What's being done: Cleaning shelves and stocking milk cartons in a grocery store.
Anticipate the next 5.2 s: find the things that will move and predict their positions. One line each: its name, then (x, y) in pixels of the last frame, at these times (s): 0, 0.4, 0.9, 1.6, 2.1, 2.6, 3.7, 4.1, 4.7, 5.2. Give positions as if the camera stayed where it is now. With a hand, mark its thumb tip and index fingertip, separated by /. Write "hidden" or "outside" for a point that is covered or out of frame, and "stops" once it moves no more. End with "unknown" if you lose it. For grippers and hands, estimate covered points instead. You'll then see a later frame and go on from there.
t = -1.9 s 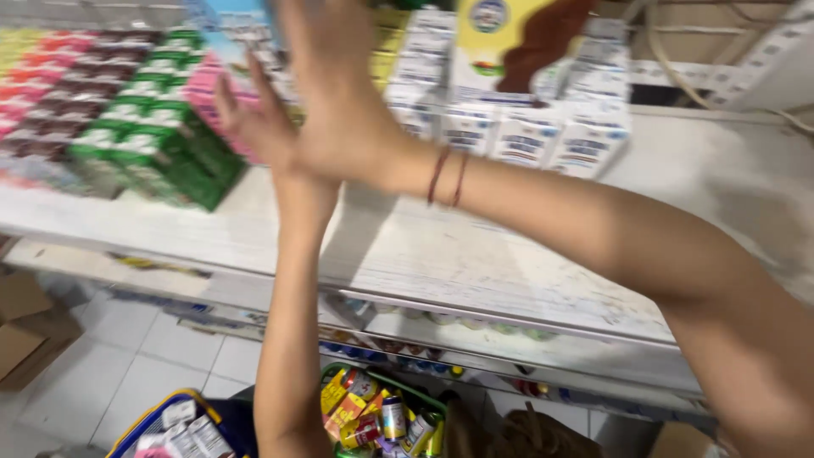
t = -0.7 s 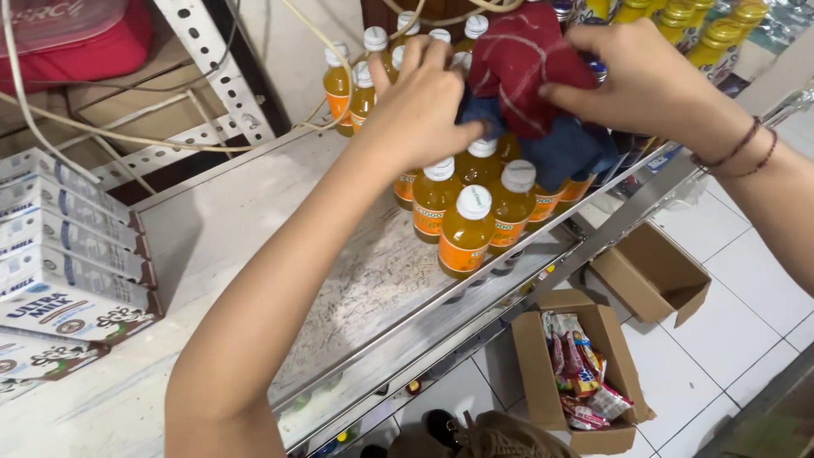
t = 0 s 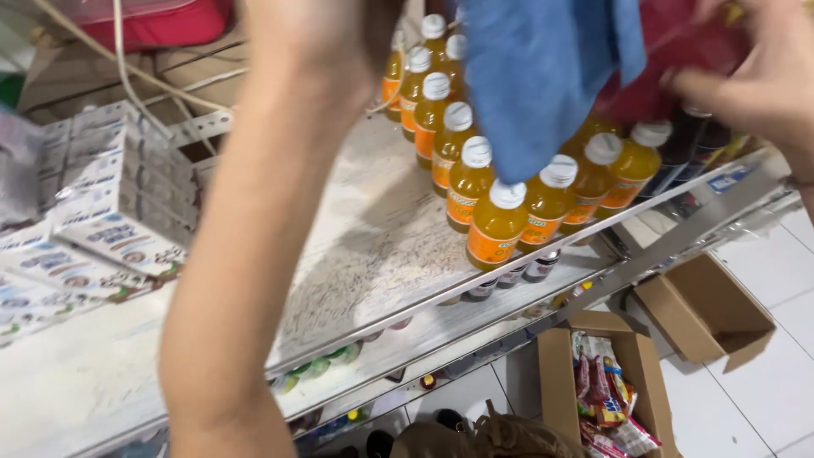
blue cloth: (541, 76) (166, 218) (218, 301) (248, 186) (231, 207) (240, 312) (347, 255) (200, 258) outside (172, 336)
dark red checked cloth: (674, 57) (571, 80) stops
left hand: outside (195, 143)/(233, 121) (241, 332)/(211, 274) (280, 214)/(277, 200) (260, 232)/(259, 231) (241, 371)/(293, 339) (352, 278)/(378, 257) (251, 293)/(245, 268) outside (254, 336)/(264, 323)
right hand: (687, 68)/(702, 12) (453, 269)/(428, 147) (352, 286)/(294, 240) (304, 206)/(299, 197) (299, 222)/(280, 220) (384, 290)/(352, 246) (478, 254)/(487, 209) (479, 255)/(485, 214) (425, 274)/(430, 246) (311, 298)/(300, 271)

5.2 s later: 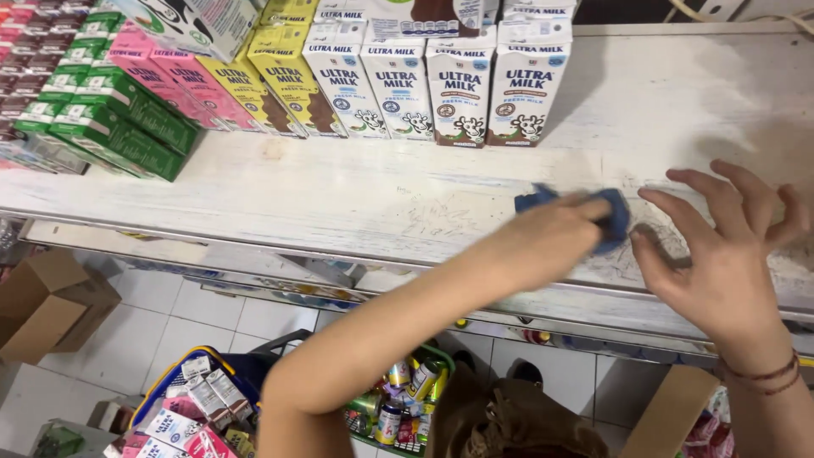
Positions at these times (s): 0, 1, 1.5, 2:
blue cloth: (591, 214) (292, 274) (551, 301) outside
left hand: (562, 241)/(574, 233) (333, 273)/(333, 273) (554, 321)/(562, 311) (800, 369)/(807, 365)
right hand: (643, 235)/(653, 203) (701, 240)/(717, 213) outside outside

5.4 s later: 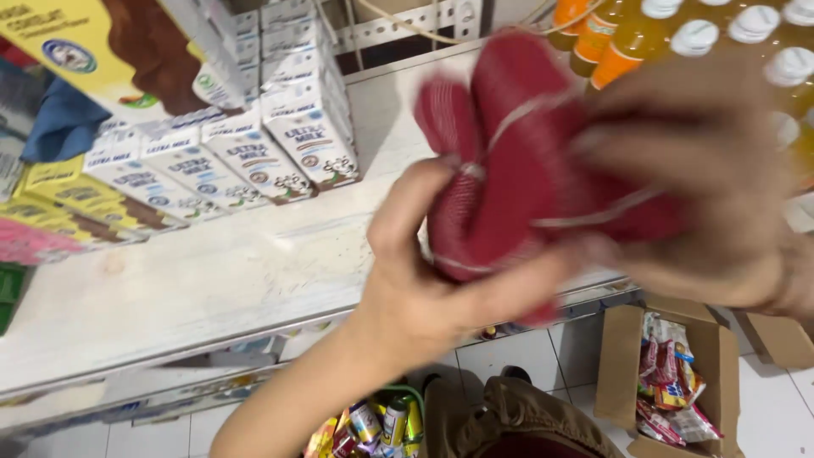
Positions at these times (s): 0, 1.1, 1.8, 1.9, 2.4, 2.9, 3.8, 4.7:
dark red checked cloth: (528, 172) (416, 116) (495, 166) (502, 136) (396, 233) (310, 257) (136, 306) (77, 345)
left hand: (518, 264)/(536, 232) (411, 152)/(408, 140) (464, 193)/(470, 192) (479, 175)/(485, 158) (368, 269)/(390, 249) (293, 284)/(298, 266) (163, 329)/(170, 311) (125, 356)/(126, 333)

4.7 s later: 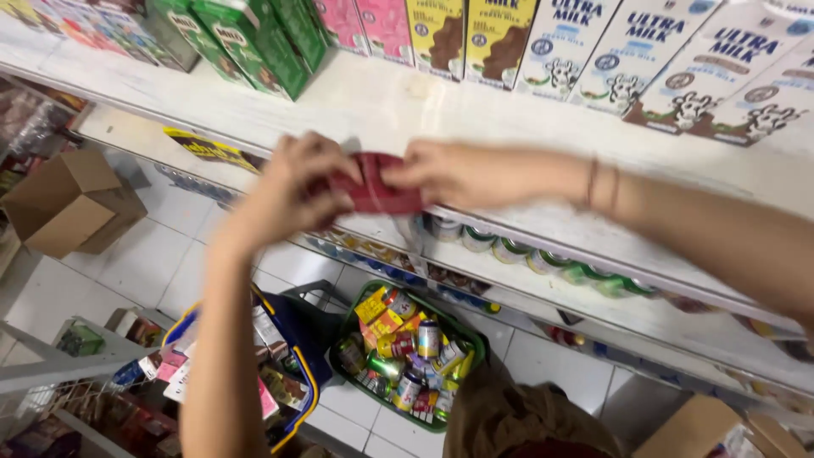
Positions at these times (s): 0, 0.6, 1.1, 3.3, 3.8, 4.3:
dark red checked cloth: (371, 184) (497, 229) (778, 299) hidden hidden hidden
left hand: (345, 202)/(354, 179) (458, 238)/(474, 231) (743, 310)/(804, 307) outside outside outside
right hand: (425, 193)/(383, 183) (538, 284)/(518, 243) (801, 356)/(762, 324) unknown

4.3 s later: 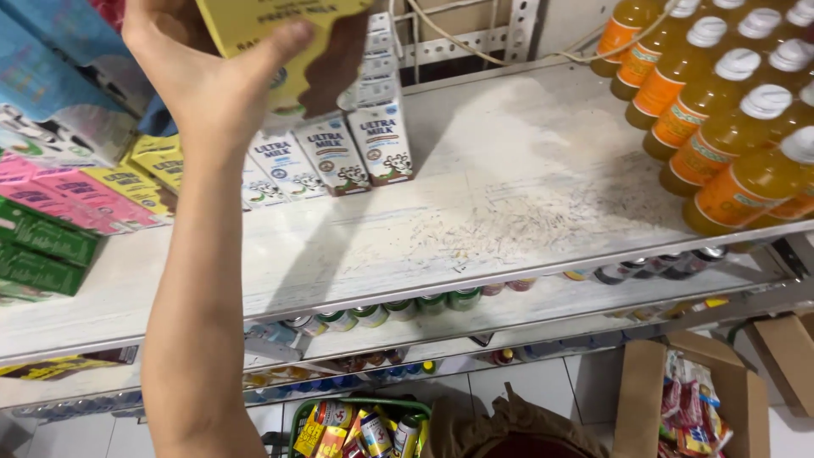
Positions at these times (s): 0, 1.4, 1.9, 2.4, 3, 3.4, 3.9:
large yellow chocolate milk carton: (293, 57) (653, 156) (651, 185) (673, 184) (658, 181) (662, 163) (662, 179)
large blue milk carton: hidden (203, 66) hidden hidden (251, 90) (470, 198) (527, 203)
left hand: (299, 25)/outside (632, 213)/(576, 140) unknown
right hand: (768, 115)/(765, 50) (664, 172)/(643, 85) (686, 202)/(666, 132) (697, 208)/(669, 114) (688, 192)/(663, 107) (678, 182)/(658, 94) (659, 198)/(645, 107)

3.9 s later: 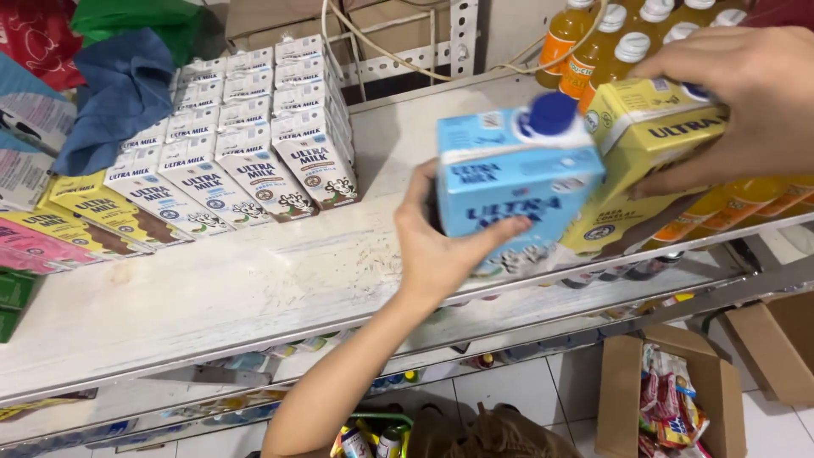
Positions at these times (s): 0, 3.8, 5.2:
large yellow chocolate milk carton: (649, 165) outside outside
large blue milk carton: (515, 191) (682, 191) (682, 191)
large blue milk carton: (23, 172) (575, 37) (628, 97)
large blue milk carton: (32, 104) hidden (456, 210)
right hand: (645, 184)/(631, 92) (598, 34)/outside (666, 123)/(600, 61)

